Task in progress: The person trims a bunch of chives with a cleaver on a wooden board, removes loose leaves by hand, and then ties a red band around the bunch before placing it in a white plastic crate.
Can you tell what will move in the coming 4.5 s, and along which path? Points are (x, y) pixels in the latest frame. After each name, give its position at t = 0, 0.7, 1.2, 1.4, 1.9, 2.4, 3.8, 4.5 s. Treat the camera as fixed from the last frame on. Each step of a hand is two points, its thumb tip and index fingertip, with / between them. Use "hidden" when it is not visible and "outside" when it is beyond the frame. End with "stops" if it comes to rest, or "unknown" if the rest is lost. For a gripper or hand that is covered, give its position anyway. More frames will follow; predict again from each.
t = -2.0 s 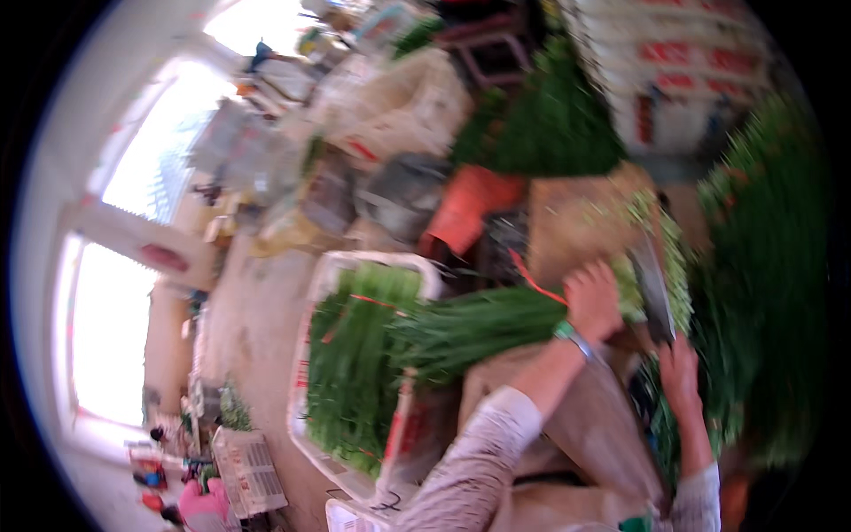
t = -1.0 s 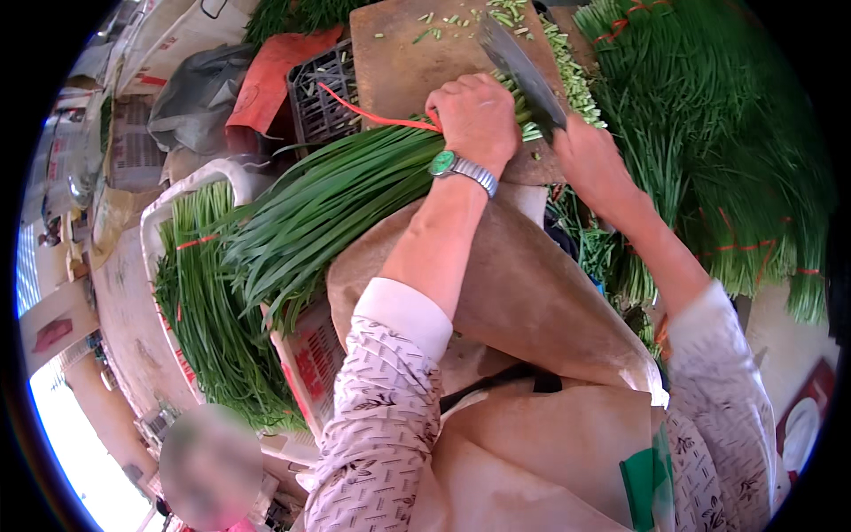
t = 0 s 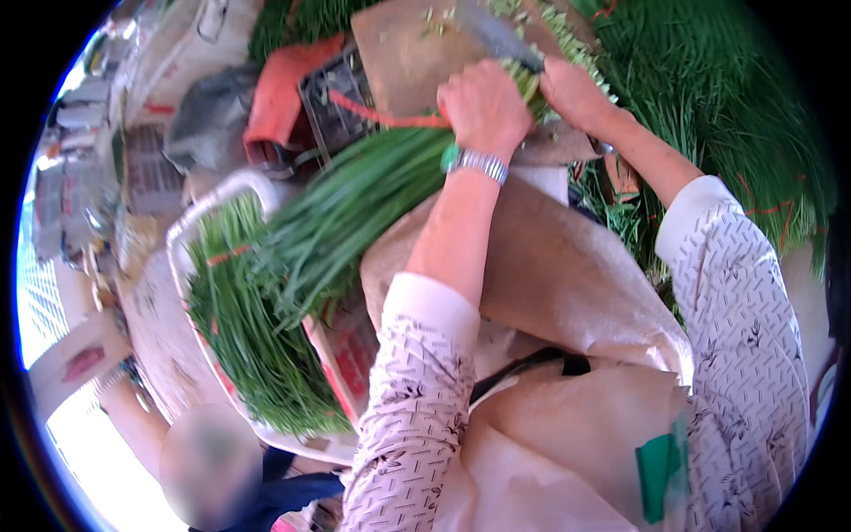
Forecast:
bunch of chives with red band: (386, 184) (375, 176) (364, 173) (357, 163) (350, 197) (304, 214) (533, 293) (468, 296)
steel cleaver with black handle: (505, 40) (513, 91) (516, 49) (478, 59) (458, 71) (484, 89) hidden hidden
left hand: (503, 100)/(487, 83) (494, 123)/(465, 83) (488, 120)/(449, 75) (488, 117)/(442, 82) (484, 128)/(446, 88) (443, 135)/(342, 50) (494, 347)/(452, 233) (414, 194)/(361, 147)
right hand: (542, 82)/(546, 83) (569, 125)/(572, 132) (573, 82)/(575, 85) (550, 83)/(549, 89) (511, 83)/(506, 75) (528, 130)/(519, 97) (523, 419)/(526, 421) (527, 343)/(536, 321)

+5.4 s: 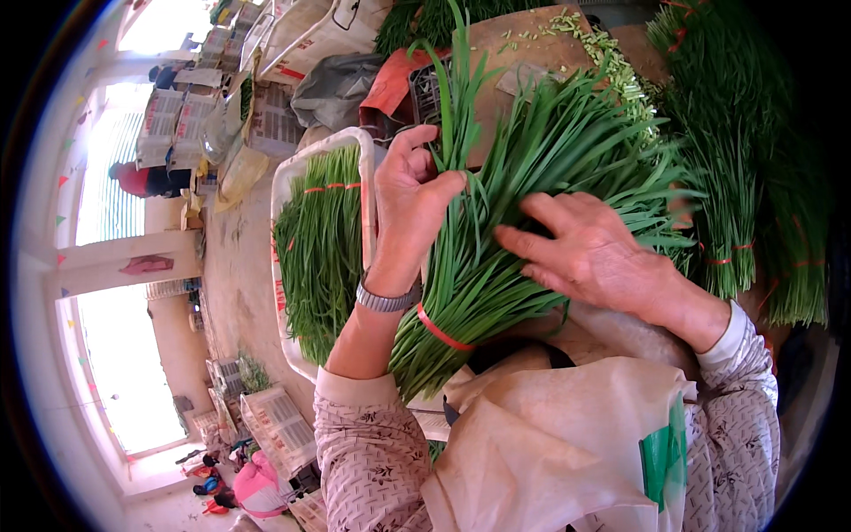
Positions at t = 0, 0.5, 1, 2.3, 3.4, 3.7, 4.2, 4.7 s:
bunch of chives with red band: (499, 226) (515, 219) (527, 243) (552, 225) (506, 234) (499, 228) (499, 225) (519, 239)
left hand: (462, 173)/(442, 128) (464, 158)/(412, 100) (533, 216)/(484, 136) (521, 244)/(499, 152) (460, 214)/(432, 147) (469, 218)/(436, 140) (467, 216)/(427, 136) (489, 232)/(473, 151)
right hand: (534, 273)/(517, 240) (492, 242)/(517, 194) (589, 181)/(593, 128) (659, 74)/(669, 83) (564, 326)/(561, 270) (565, 327)/(566, 274) (556, 306)/(549, 250) (561, 273)/(558, 240)

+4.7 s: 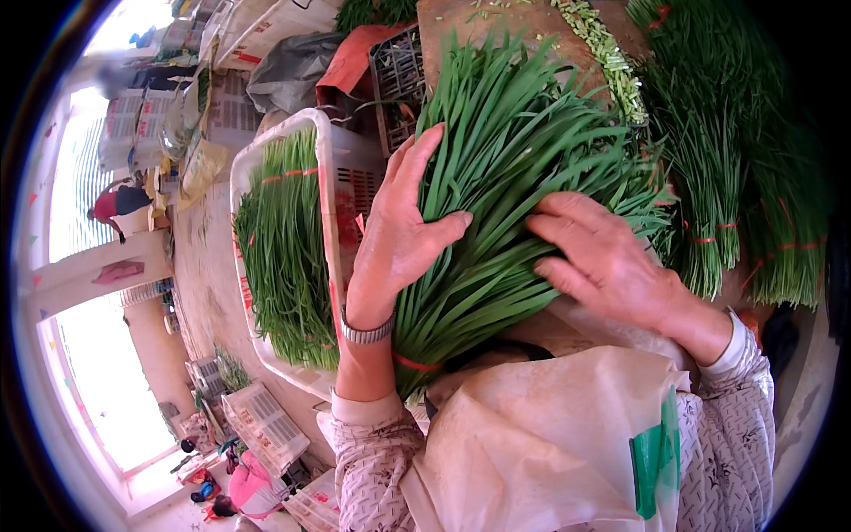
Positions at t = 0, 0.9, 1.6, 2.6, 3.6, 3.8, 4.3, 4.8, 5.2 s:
bunch of chives with red band: (492, 226) (492, 234) (515, 214) (467, 197) (475, 260) (466, 262) (459, 189) (459, 188) (483, 187)
left hand: (458, 218)/(438, 129) (469, 216)/(449, 125) (471, 219)/(455, 130) (425, 236)/(365, 122) (447, 338)/(474, 315) (461, 354)/(435, 311) (410, 242)/(393, 155) (473, 168)/(417, 123) (510, 171)/(445, 119)
right hand: (541, 263)/(537, 227) (544, 176)/(533, 151) (665, 82)/(661, 66) (560, 278)/(530, 209) (610, 116)/(562, 31) (487, 260)/(443, 161) (549, 211)/(493, 126) (398, 150)/(387, 109) (439, 119)/(413, 106)

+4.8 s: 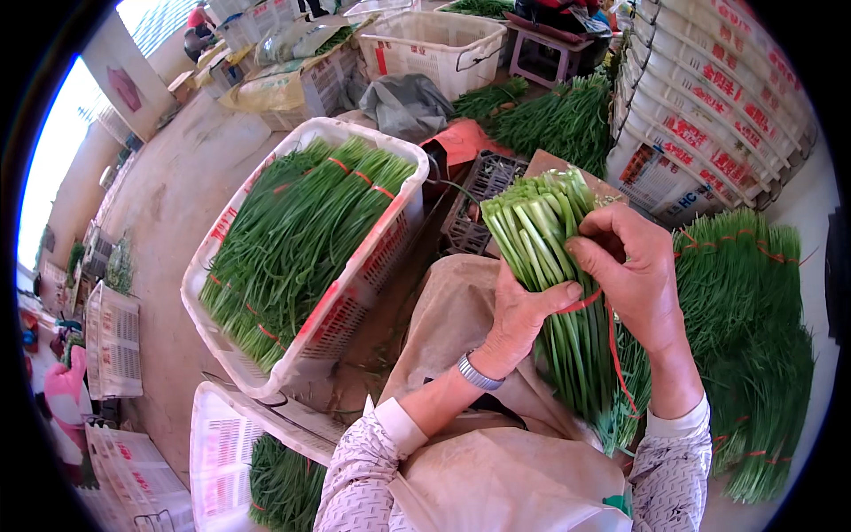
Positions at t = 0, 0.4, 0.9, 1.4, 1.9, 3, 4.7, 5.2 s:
bunch of chives with red band: (569, 293) (579, 301) (575, 303) (566, 304) (586, 305) (581, 305) (509, 225) (428, 341)
steel cleaver with black handle: (586, 250) (586, 250) (586, 250) (586, 250) (586, 250) (586, 250) hidden (569, 265)
left hand: (577, 288)/(550, 241) (592, 301)/(564, 252) (586, 312)/(561, 253) (585, 308)/(558, 249) (592, 344)/(572, 275) (592, 351)/(577, 285) (518, 279)/(485, 207) (447, 370)/(478, 284)
right hand: (575, 253)/(590, 234) (601, 257)/(602, 243) (669, 182)/(655, 167) (605, 271)/(579, 231) (696, 123)/(685, 109) (629, 194)/(629, 185) (678, 139)/(677, 137) (575, 302)/(580, 302)

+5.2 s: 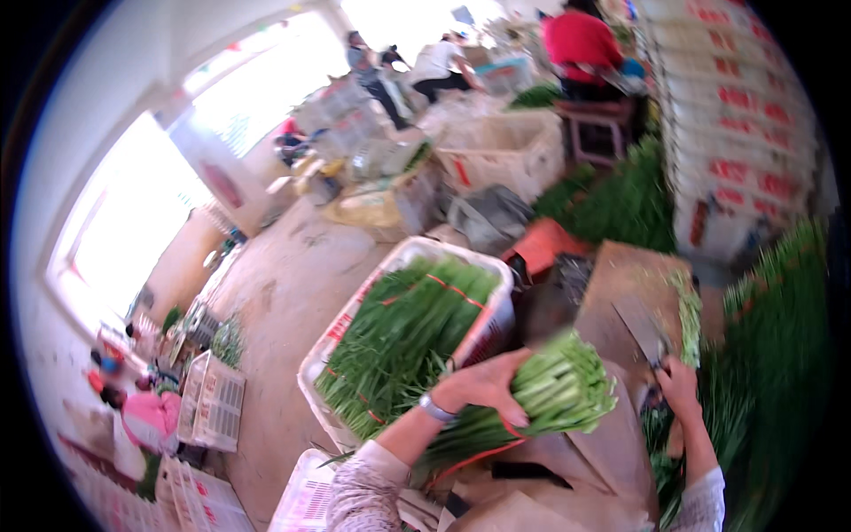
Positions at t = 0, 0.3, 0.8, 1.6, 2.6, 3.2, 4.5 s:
bunch of chives with red band: (512, 406) (542, 419) (540, 401) (541, 392) (553, 394) (562, 395) (563, 381)
left hand: (524, 426)/(554, 360) (543, 456)/(559, 377) (512, 438)/(517, 370) (515, 425)/(523, 364) (530, 428)/(536, 367) (537, 431)/(542, 368) (521, 425)/(516, 361)
right hand: (656, 366)/(661, 365) (654, 383)/(657, 387) (640, 397)/(640, 382) (649, 374)/(646, 366) (668, 364)/(672, 359) (620, 357)/(611, 344) (620, 390)/(630, 374)

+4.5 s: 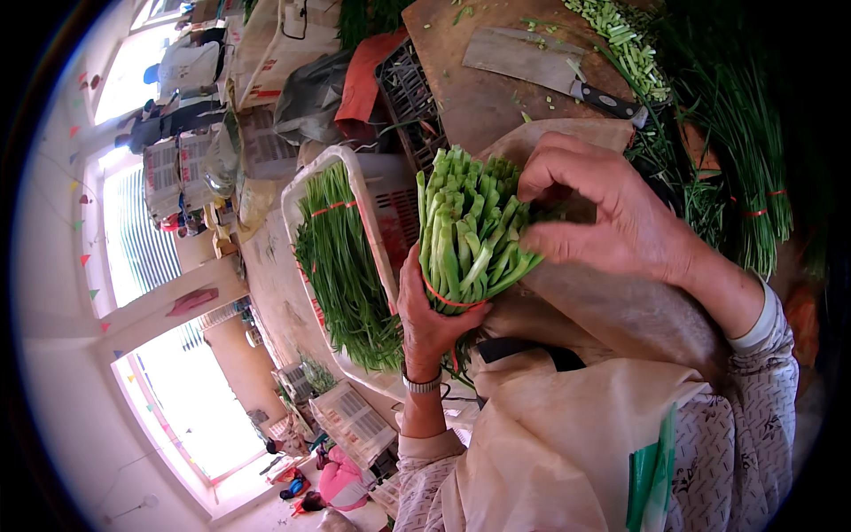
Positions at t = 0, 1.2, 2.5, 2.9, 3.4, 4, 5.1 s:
bunch of chives with red band: (468, 246) (465, 251) (470, 252) (465, 252) (459, 244) (490, 269) (498, 271)
left hand: (485, 302)/(420, 243) (492, 295)/(427, 237) (492, 299)/(427, 238) (490, 300)/(426, 237) (476, 308)/(424, 256) (497, 313)/(430, 261) (502, 308)/(435, 261)
right hand: (539, 232)/(537, 191) (514, 228)/(503, 198) (519, 206)/(503, 196) (500, 212)/(489, 204) unknown

